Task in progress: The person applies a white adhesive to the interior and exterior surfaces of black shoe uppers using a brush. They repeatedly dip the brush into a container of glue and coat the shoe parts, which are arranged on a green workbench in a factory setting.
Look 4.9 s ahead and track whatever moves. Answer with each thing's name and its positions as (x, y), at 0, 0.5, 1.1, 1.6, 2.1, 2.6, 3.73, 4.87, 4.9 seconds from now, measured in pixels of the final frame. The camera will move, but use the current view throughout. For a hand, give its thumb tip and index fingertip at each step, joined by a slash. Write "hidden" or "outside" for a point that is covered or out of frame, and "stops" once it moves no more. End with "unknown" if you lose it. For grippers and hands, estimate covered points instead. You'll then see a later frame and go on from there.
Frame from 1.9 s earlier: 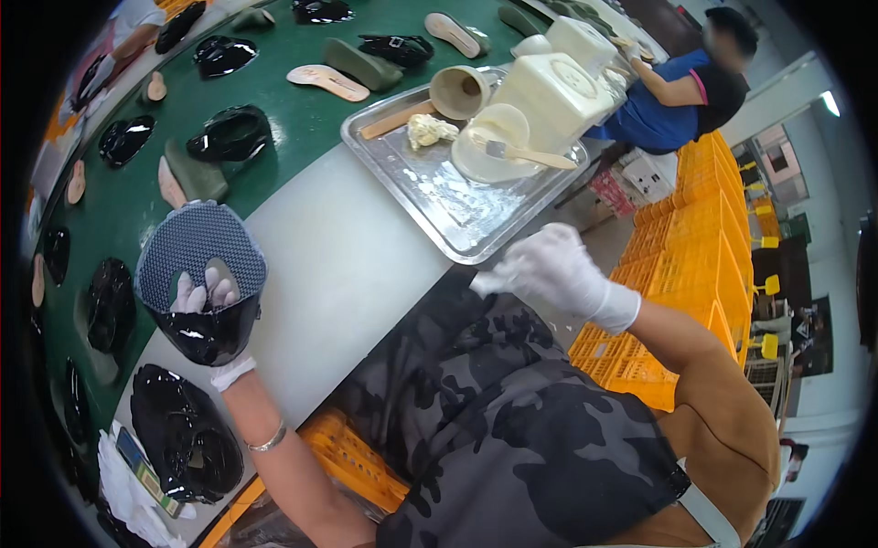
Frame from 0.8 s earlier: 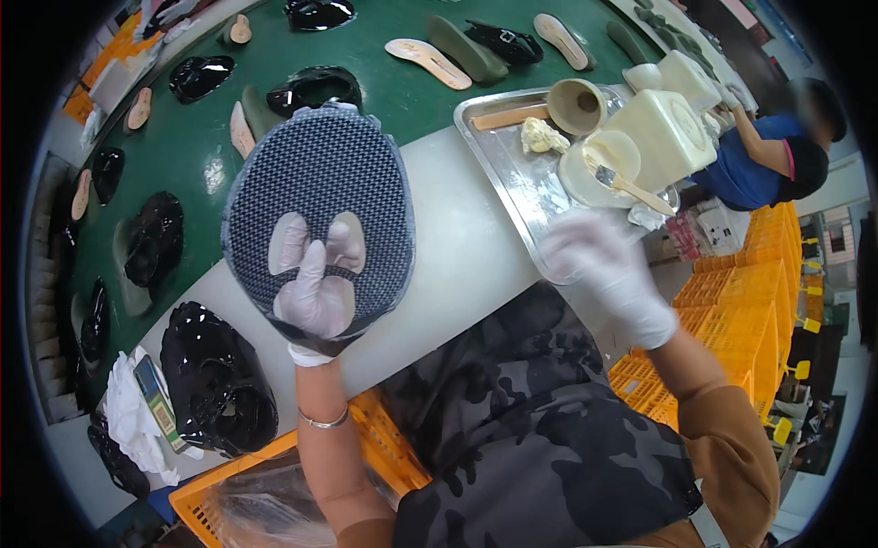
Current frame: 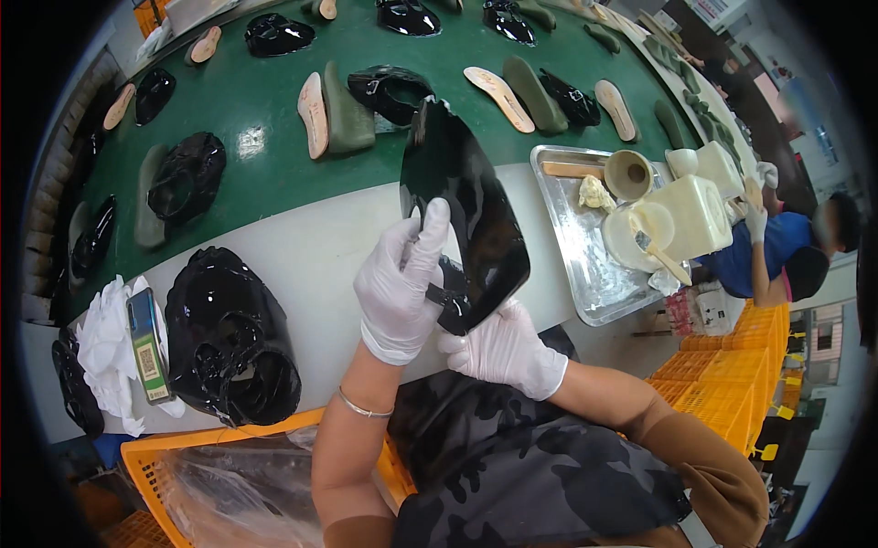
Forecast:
glossy black shoe upper: (466, 219) (488, 225) (752, 318) (671, 322) (705, 329) (699, 115) (634, 119) (649, 136) (649, 136)
glossy black shoe upper: (230, 336) (230, 336) (230, 336) (230, 336) (230, 336) (230, 336) (230, 336) (239, 320) (239, 320)
left hand: (433, 262)/(442, 202) (449, 273)/(467, 226) (437, 259)/(436, 212) (399, 236)/(394, 207) (394, 241)/(389, 215) (390, 249)/(386, 225) (393, 273)/(387, 256) (233, 354)/(235, 324) (231, 353)/(235, 325)
right hand: (487, 276)/(454, 295) (505, 270)/(467, 290) (757, 347)/(733, 307) (698, 351)/(695, 350) (730, 355)/(732, 354) (716, 138)/(709, 136) (651, 125)/(653, 113) (663, 283)/(666, 260) (665, 279)/(669, 258)

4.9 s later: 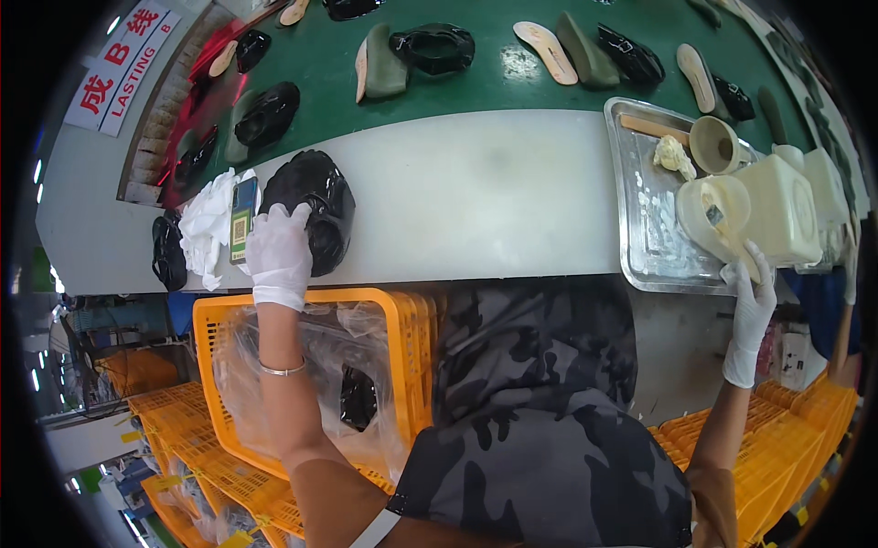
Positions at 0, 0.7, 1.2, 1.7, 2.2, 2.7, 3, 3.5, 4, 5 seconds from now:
glossy black shoe upper: (310, 208) (333, 197) (563, 243) (620, 272) (625, 287) (595, 268) (612, 263) (608, 264) (587, 246) (564, 206)
wooden-handled glue brush: (731, 240) (746, 240) (751, 221) (777, 232) (756, 234) (775, 242) (776, 230) (766, 207) (768, 249) (757, 257)
left hand: (294, 231)/(303, 209) (334, 228)/(328, 190) (568, 241)/(587, 217) (632, 245)/(658, 245) (646, 269)/(658, 263) (619, 264)/(619, 248) (631, 261)/(621, 260) (618, 269)/(617, 272) (596, 253)/(595, 249) (587, 241)/(595, 201)
right hand: (740, 268)/(748, 245) (739, 250)/(747, 237) (734, 225)/(740, 211) (758, 218)/(760, 207) (743, 232)/(752, 220) (765, 226)/(767, 215) (776, 221)/(773, 211) (783, 197)/(778, 183) (774, 239)/(762, 228) (763, 241)/(761, 226)

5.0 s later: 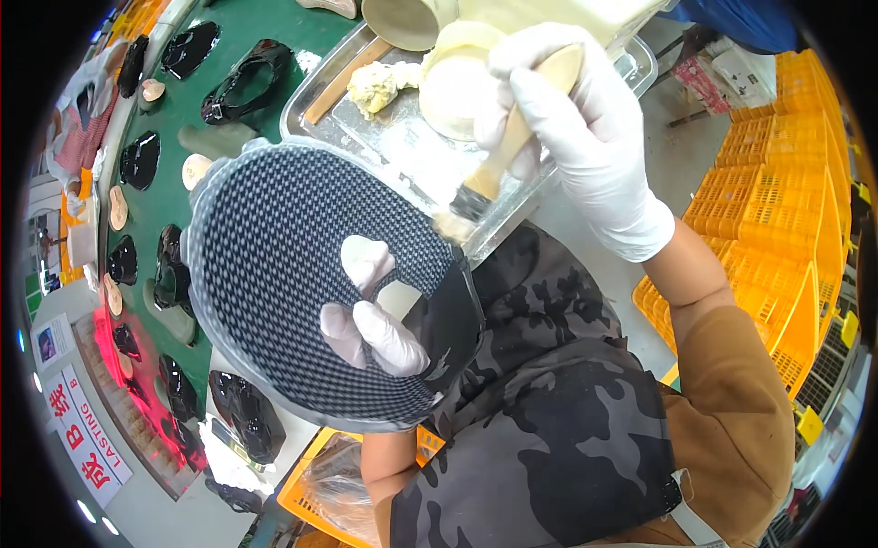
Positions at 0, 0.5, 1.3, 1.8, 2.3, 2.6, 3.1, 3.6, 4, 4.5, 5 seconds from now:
glossy black shoe upper: (329, 285) (310, 293) (307, 332) (300, 363) (300, 326) (269, 261) (269, 243) (277, 254) (281, 262) (284, 245) (284, 245)
glossy black shoe upper: (247, 416) (247, 416) (247, 416) (247, 416) (247, 416) (247, 416) (247, 416) (247, 416) (247, 416) (245, 407) (233, 468)
wooden-handled glue brush: (510, 142) (497, 137) (506, 213) (526, 228) (478, 175) (500, 53) outside outside outside outside outside
left hand: (359, 310)/(321, 284) (354, 289)/(328, 238) (338, 310)/(314, 280) (335, 324)/(316, 319) (336, 301)/(325, 314) (301, 282)/(253, 274) (269, 255)/(251, 241) (287, 271)/(277, 256) (305, 322)/(301, 315) (255, 430)/(227, 417) (243, 492)/(224, 479)
right hand: (522, 75)/(503, 55) (499, 113)/(489, 59) (494, 170)/(472, 127) (526, 232)/(538, 164) (454, 188)/(473, 135) outside outside outside outside outside outside

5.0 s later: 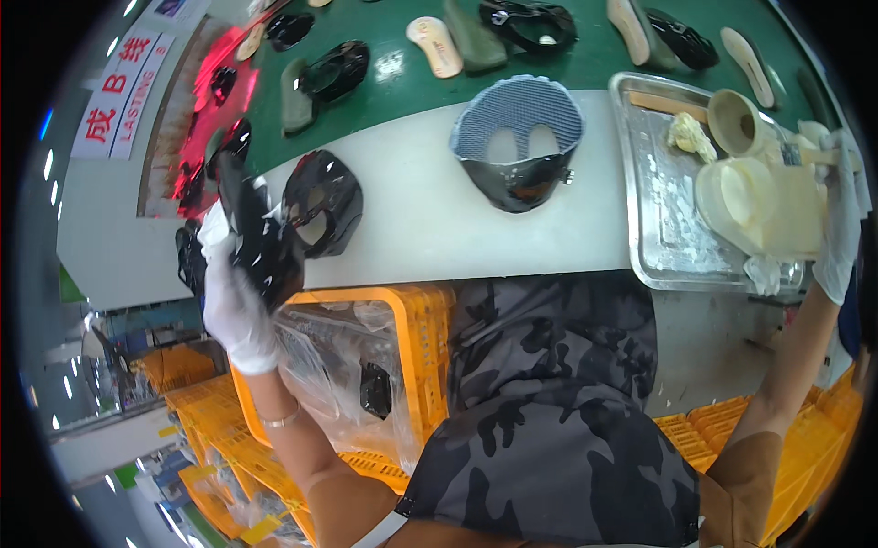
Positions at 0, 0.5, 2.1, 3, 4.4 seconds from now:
glossy black shoe upper: (257, 236) (425, 181) (617, 266) (621, 245) (641, 193)
wooden-handled glue brush: (812, 156) (762, 203) (786, 238) (806, 231) (809, 238)
left hand: (239, 265)/(234, 236) (423, 207)/(424, 152) (626, 273)/(645, 260) (618, 249)/(627, 216) (676, 224)/(670, 176)
right hand: (836, 152)/(827, 131) (755, 206)/(760, 195) (781, 232)/(778, 216) (816, 230)/(817, 214) (803, 229)/(818, 216)

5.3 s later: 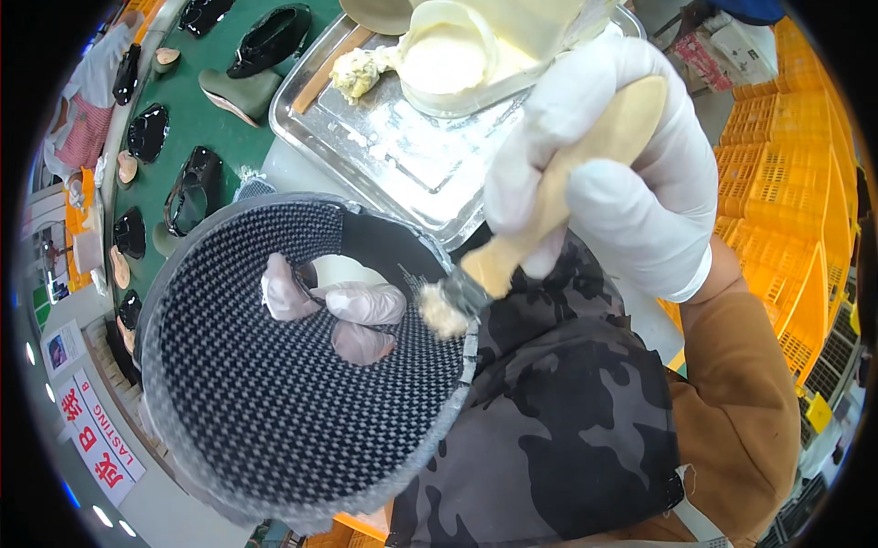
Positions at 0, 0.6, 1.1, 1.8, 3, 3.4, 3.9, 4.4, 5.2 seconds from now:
glossy black shoe upper: (309, 353) (295, 340) (354, 216) (474, 175) (454, 300) (452, 305) (465, 310) (440, 298) (372, 336)
wooden-handled glue brush: (542, 212) (544, 231) (528, 45) (551, 60) (562, 48) stops
small crumpled white rag: hidden (597, 58) hidden hidden (461, 225) (467, 184) (449, 209) (482, 186) (542, 128)
left hand: (327, 295)/(290, 275) (325, 301)/(277, 313) (359, 249)/(337, 219) (439, 245)/(446, 191) (435, 348)/(446, 305) (433, 357)/(445, 316) (445, 354)/(458, 315) (419, 357)/(432, 309) (357, 375)/(327, 341)
right hand: (576, 186)/(541, 108) (533, 244)/(533, 182) (543, 37)/outside (603, 78)/(594, 47) (468, 226)/(456, 202) (487, 177)/(474, 161) (473, 226)/(449, 207) (505, 187)/(482, 173) (572, 139)/(564, 116)

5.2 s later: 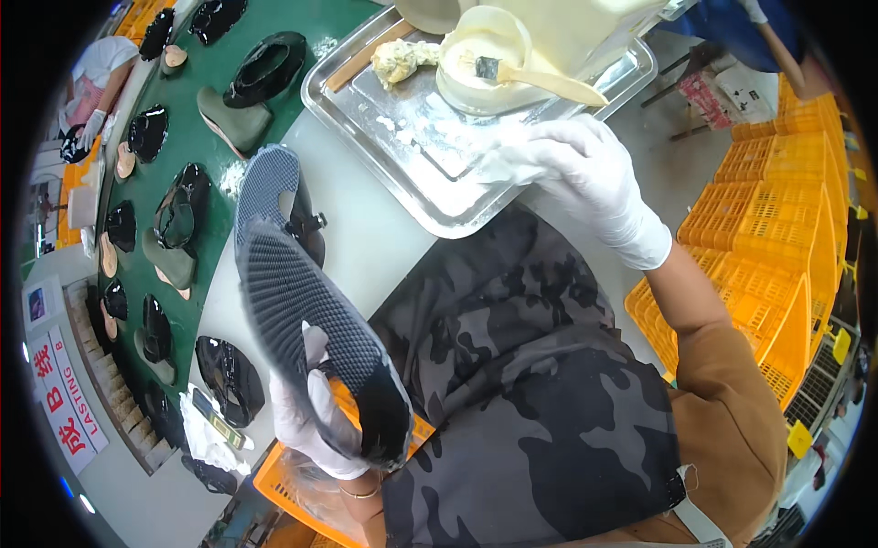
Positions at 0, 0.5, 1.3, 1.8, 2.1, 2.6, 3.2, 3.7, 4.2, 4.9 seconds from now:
glossy black shoe upper: (279, 195) (279, 195) (279, 195) (279, 195) (279, 195) (279, 195) (279, 195) (279, 195) (265, 209) hidden
glossy black shoe upper: (322, 342) (320, 325) (339, 241) outside outside outside outside stops
small crumpled white rag: (502, 162) (610, 81) (615, 93) stops
left hand: (310, 374)/(287, 340) (327, 355)/(290, 323) (385, 247)/(342, 221) (394, 175)/(345, 142) (387, 166)/(354, 131) (400, 167)/(366, 132) (425, 171)/(411, 130) (422, 164)/(414, 121) (432, 167)/(420, 124) (418, 165)/(378, 128)
right hand: (534, 173)/(525, 151) (603, 95)/(607, 75) (470, 257)/(417, 278) outside outside outside (353, 213)/(358, 201) (328, 186)/(348, 181) (322, 159)/(347, 153) unknown

